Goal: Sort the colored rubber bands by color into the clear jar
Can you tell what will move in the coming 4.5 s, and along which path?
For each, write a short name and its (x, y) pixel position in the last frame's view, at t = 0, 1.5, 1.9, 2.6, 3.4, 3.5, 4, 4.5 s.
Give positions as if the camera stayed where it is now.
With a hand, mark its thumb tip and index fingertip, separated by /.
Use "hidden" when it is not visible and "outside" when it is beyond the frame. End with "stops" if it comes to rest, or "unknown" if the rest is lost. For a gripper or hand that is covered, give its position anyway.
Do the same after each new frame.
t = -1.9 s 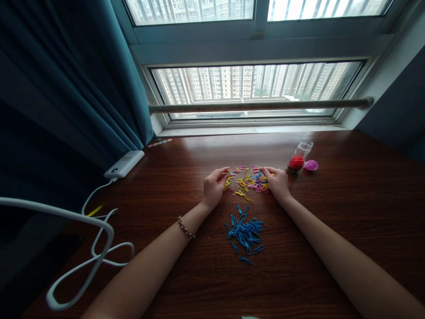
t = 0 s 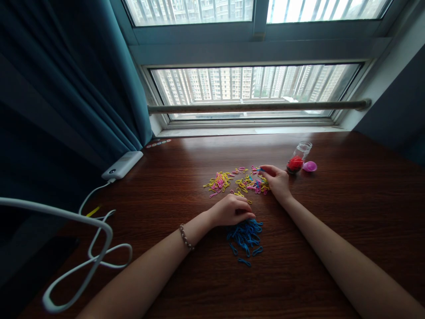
left hand: (254, 216)/(251, 217) (249, 178)/(250, 178) (249, 174)/(249, 174) (250, 174)/(248, 173) (237, 179)/(237, 174) (237, 180)/(237, 177) (239, 183)/(236, 178) (239, 202)/(241, 203)
right hand: (261, 172)/(260, 167) (260, 184)/(259, 185) (265, 177)/(264, 178) (275, 172)/(268, 182) (276, 173)/(273, 176) stops

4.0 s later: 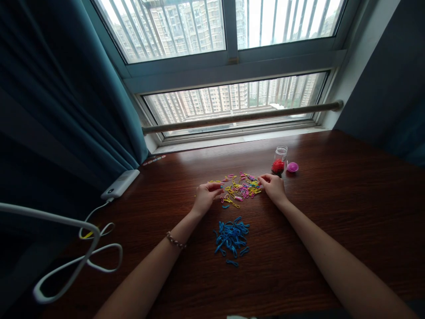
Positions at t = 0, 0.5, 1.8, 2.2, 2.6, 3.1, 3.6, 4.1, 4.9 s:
left hand: (225, 190)/(223, 185) (226, 208)/(228, 208) (242, 186)/(241, 186) (234, 181)/(233, 182) (238, 177)/(238, 176) (229, 176)/(230, 175) (235, 183)/(236, 184) (232, 177)/(233, 177) (235, 193)/(232, 194)
right hand: (259, 177)/(258, 180) (260, 176)/(258, 180) (255, 179)/(254, 178) (258, 182)/(257, 183) (256, 180)/(256, 182) (257, 180)/(256, 181) (254, 184)/(254, 185) (255, 182)/(253, 181) (243, 194)/(244, 194)

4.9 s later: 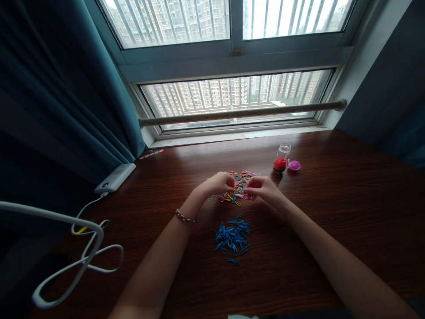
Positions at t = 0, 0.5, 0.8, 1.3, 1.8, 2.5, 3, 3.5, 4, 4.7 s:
left hand: (236, 191)/(233, 192) (234, 201)/(231, 201) (232, 197)/(231, 198) (225, 222)/(230, 223) (230, 206)/(233, 206) (232, 182)/(239, 178) (232, 175)/(236, 173) (232, 208)/(229, 208) (233, 216)/(231, 216) (233, 194)/(232, 193)
right hand: (245, 192)/(246, 192) (261, 191)/(265, 190) (264, 193)/(264, 193) (264, 188)/(263, 189) (252, 205)/(247, 202) (262, 177)/(258, 177) (263, 177)/(261, 176) (261, 178)/(262, 179) (262, 177)/(261, 177) (257, 181)/(257, 182)

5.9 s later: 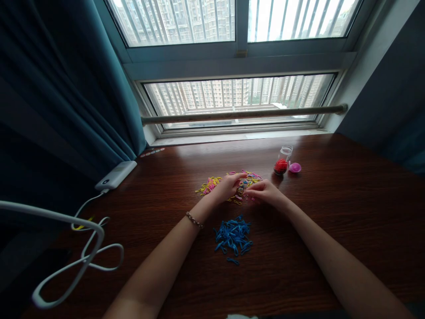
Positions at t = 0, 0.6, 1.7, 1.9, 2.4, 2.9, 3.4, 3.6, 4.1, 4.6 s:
pile of yellow and pink rubber bands: (240, 186) (240, 186) (240, 186) (240, 186) (240, 186) (240, 186) (240, 186) (232, 188) (226, 180) (228, 185)
left hand: (241, 181)/(249, 177) (240, 184)/(243, 182) (239, 185)/(242, 182) (238, 189)/(238, 187) (239, 182)/(236, 182) (237, 177)/(233, 178) (239, 222)/(240, 223) (217, 197)/(213, 187) (225, 177)/(227, 173) (211, 171)/(216, 169)
right hand: (250, 190)/(246, 191) (265, 177)/(259, 172) (259, 179)/(256, 178) (264, 176)/(260, 175) (264, 181)/(264, 182) (264, 174)/(265, 173) (242, 207)/(240, 210) (251, 185)/(255, 176) (226, 183)/(225, 173) (234, 173)/(230, 168)

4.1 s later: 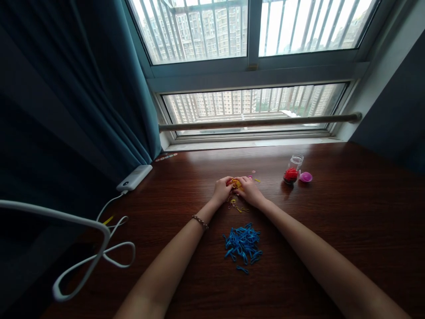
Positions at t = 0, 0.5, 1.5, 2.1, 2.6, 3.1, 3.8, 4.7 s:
clear jar with red bands: (293, 170) (293, 170) (293, 170) (293, 170) (293, 170) (275, 178) (210, 195) (226, 215)
pile of blue rubber bands: (243, 244) (243, 244) (243, 244) (243, 244) (243, 244) (243, 244) (237, 243) (251, 251)
left hand: (235, 183)/(236, 179) (222, 177)/(226, 175) (231, 215)/(233, 218) (231, 215)/(232, 218) (234, 220)/(235, 224) (235, 219)/(234, 207) (213, 207)/(206, 195) (216, 219)/(224, 207)
right hand: (236, 190)/(235, 180) (244, 180)/(240, 175) (252, 243)/(248, 243) unknown

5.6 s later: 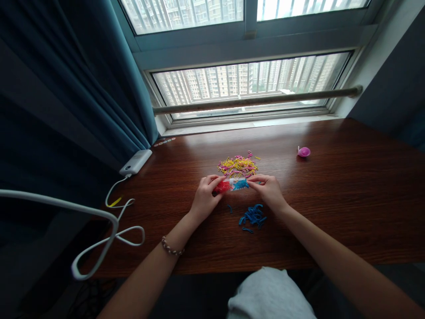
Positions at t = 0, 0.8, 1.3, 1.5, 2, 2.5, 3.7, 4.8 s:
clear jar with red bands: (229, 185) (224, 178) (260, 167) (280, 170) (286, 172) (282, 182) (274, 193) (293, 174)
pile of blue rubber bands: (253, 216) (253, 216) (253, 216) (253, 216) (258, 214) (249, 191) (259, 191) (288, 170)
handful of blue rubber bands: (240, 184) (224, 177) (260, 165) (279, 167) (284, 169) hidden hidden hidden
left hand: (222, 191)/(227, 178) (229, 191)/(226, 178) (239, 206)/(230, 186) (249, 235)/(241, 203) (261, 224)/(265, 208) (253, 195)/(254, 193) (255, 193)/(255, 192) (243, 170)/(240, 170)
right hand: (247, 182)/(246, 182) (247, 181)/(241, 172) (261, 173)/(260, 162) (280, 175)/(280, 164) (288, 174)/(285, 166) (282, 190)/(273, 177) (274, 203)/(265, 188) (296, 178)/(289, 164)

